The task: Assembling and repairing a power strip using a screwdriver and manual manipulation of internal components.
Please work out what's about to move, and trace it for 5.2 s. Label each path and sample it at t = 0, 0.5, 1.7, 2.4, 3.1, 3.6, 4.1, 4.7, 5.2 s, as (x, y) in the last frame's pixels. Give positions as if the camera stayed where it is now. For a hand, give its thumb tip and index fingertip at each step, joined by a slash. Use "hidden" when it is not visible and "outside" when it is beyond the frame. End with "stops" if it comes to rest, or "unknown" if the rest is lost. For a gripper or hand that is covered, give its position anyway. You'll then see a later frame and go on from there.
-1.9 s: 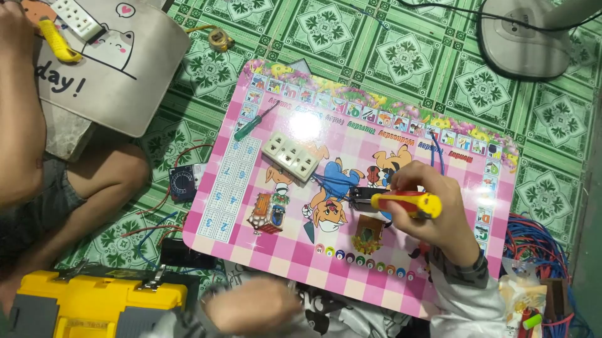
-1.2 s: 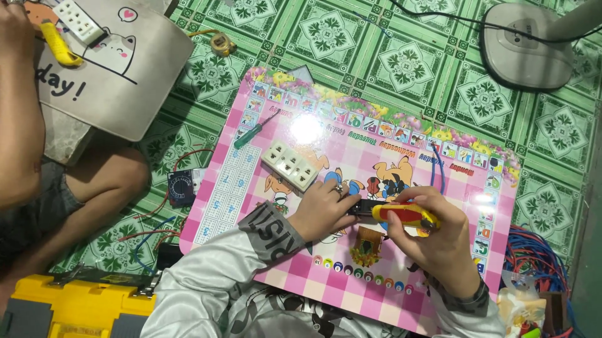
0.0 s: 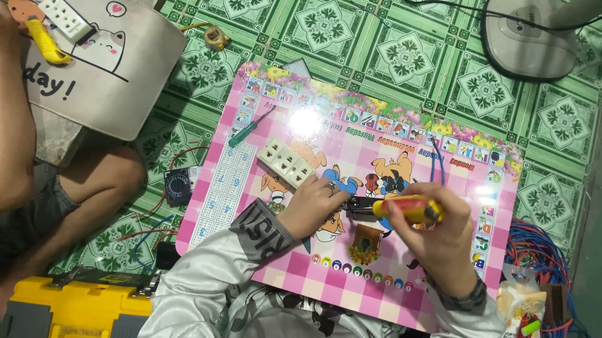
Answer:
yellow and red screwdriver: (403, 208) (397, 213) (416, 216) (402, 222) (400, 222) (424, 226) (400, 224) stops
left hand: (335, 197)/(346, 196) (351, 215)/(351, 196) (355, 215)/(354, 193) (355, 214)/(355, 193) (352, 215)/(352, 195) stops
right hand: (388, 208)/(428, 190) (383, 220)/(413, 200) (413, 219)/(453, 202) (415, 227)/(422, 206) (387, 235)/(421, 208) (428, 236)/(453, 226) (400, 228)/(420, 220) (400, 218)/(426, 215) (406, 234)/(398, 221)

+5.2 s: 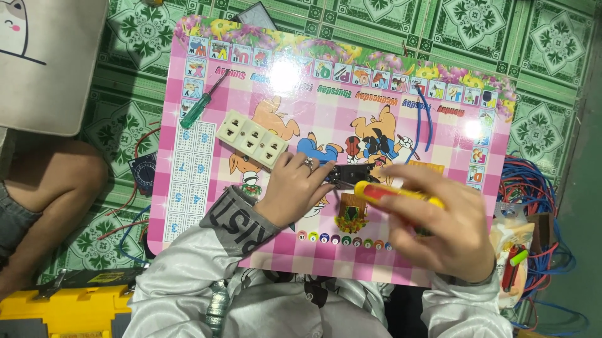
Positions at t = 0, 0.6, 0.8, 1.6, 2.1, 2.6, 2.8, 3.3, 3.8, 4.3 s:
yellow and red screwdriver: (388, 197) (378, 201) (380, 211) (382, 203) (385, 198) (380, 194) (379, 206) (387, 197) (386, 203) (384, 201)
right hand: (393, 209)/(383, 198) (369, 208)/(389, 194) (380, 221)/(397, 204) (392, 229)/(389, 196) (390, 209)/(407, 184) (379, 202)/(388, 202) (388, 226)/(399, 203) (380, 206)/(402, 197) (398, 223)/(409, 204) (365, 226)/(391, 200)

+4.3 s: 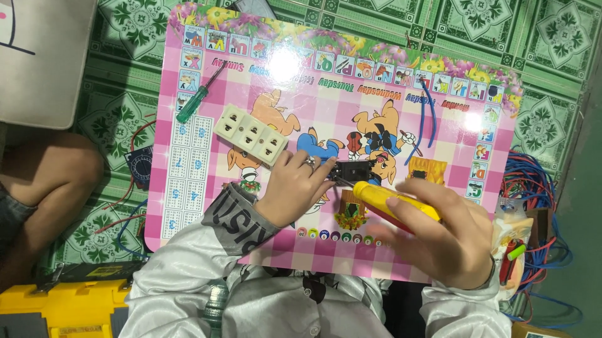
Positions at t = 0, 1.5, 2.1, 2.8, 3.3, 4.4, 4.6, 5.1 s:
yellow and red screwdriver: (386, 203) (384, 201) (372, 205) (376, 200) (375, 212) (373, 206) (376, 211) (380, 205)
left hand: (335, 181)/(333, 159) (335, 181)/(332, 159) (332, 181)/(331, 159) (333, 181)/(331, 159) (312, 164)/(333, 155) (316, 163)/(337, 156) (316, 163)/(336, 156) (335, 182)/(336, 159)
right hand: (365, 228)/(393, 202) (373, 223)/(385, 201) (405, 232)/(392, 192) (387, 237)/(394, 183) (396, 236)/(387, 209) (409, 243)/(376, 209) (393, 245)/(375, 210) (366, 215)/(405, 197)

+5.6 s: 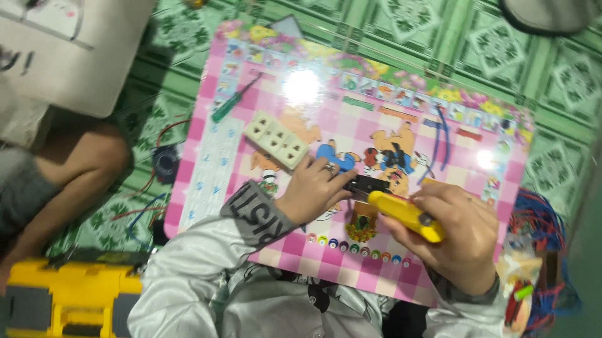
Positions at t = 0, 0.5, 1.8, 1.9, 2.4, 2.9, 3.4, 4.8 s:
yellow and red screwdriver: (401, 212) (394, 216) (404, 210) (406, 203) (398, 201) (402, 197) (395, 207) (400, 205)
right hand: (383, 223)/(418, 202) (412, 240)/(401, 221) (423, 221)/(431, 188) (412, 207)/(427, 186) (403, 226)/(418, 179) (430, 210)/(433, 163) (426, 229)/(416, 196) (394, 232)/(410, 193)

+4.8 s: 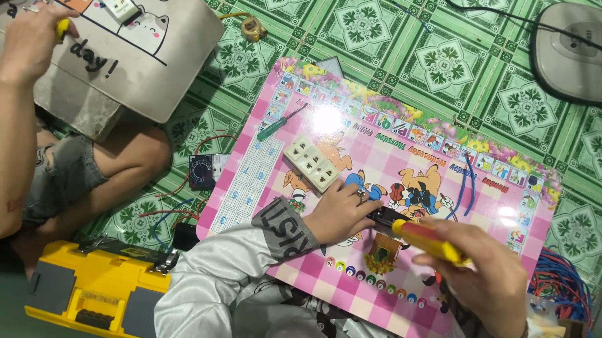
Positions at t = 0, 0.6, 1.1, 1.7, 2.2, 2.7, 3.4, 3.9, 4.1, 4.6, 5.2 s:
yellow and red screwdriver: (423, 238) (425, 235) (429, 229) (428, 230) (431, 231) (539, 292) hidden hidden hidden hidden hidden
left hand: (374, 222)/(379, 202) (374, 222)/(379, 202) (374, 224)/(379, 202) (374, 223)/(382, 202) (376, 223)/(382, 201) (376, 228)/(380, 203) (373, 213)/(379, 210) (366, 210)/(372, 209) (365, 210)/(370, 209) (368, 208)/(370, 208) (363, 213)/(369, 209)
right hand: (415, 264)/(434, 227) (429, 257)/(439, 233) (422, 248)/(461, 220) (411, 233)/(471, 228) (415, 225)/(480, 229) outside (384, 233)/(388, 209) (385, 234)/(388, 213) stops

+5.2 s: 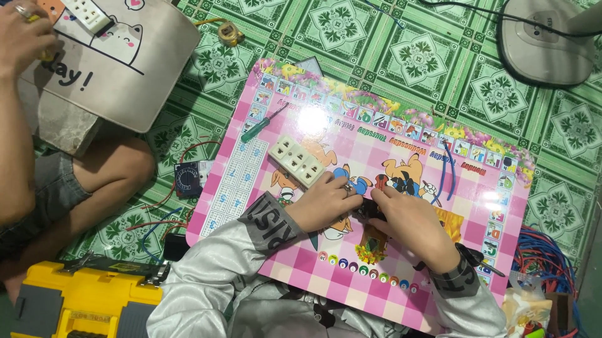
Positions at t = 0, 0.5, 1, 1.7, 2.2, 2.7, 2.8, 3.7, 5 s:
yellow and red screwdriver: hidden (412, 209) (473, 242) (470, 246) (501, 251) (417, 211) (411, 215) (407, 218) (432, 221)
black electrical switch block: (370, 209) (374, 212) (377, 212) (375, 211) (379, 212) (376, 206) (373, 205) (374, 205) (384, 206)
left hand: (351, 206)/(356, 202) (349, 208)/(356, 201) (363, 216)/(366, 196) (363, 217)/(362, 196) (363, 217)/(364, 195) (359, 217)/(365, 195) (361, 217)/(365, 196) (358, 215)/(363, 197) (343, 185)/(345, 189)
right hand: (377, 224)/(375, 202) (391, 220)/(400, 201) (485, 255)/(538, 247) (477, 256)/(544, 259) (579, 288)/(546, 242) (404, 216)/(440, 205) (393, 225)/(417, 216) (380, 229)/(437, 218) (410, 226)/(446, 207)

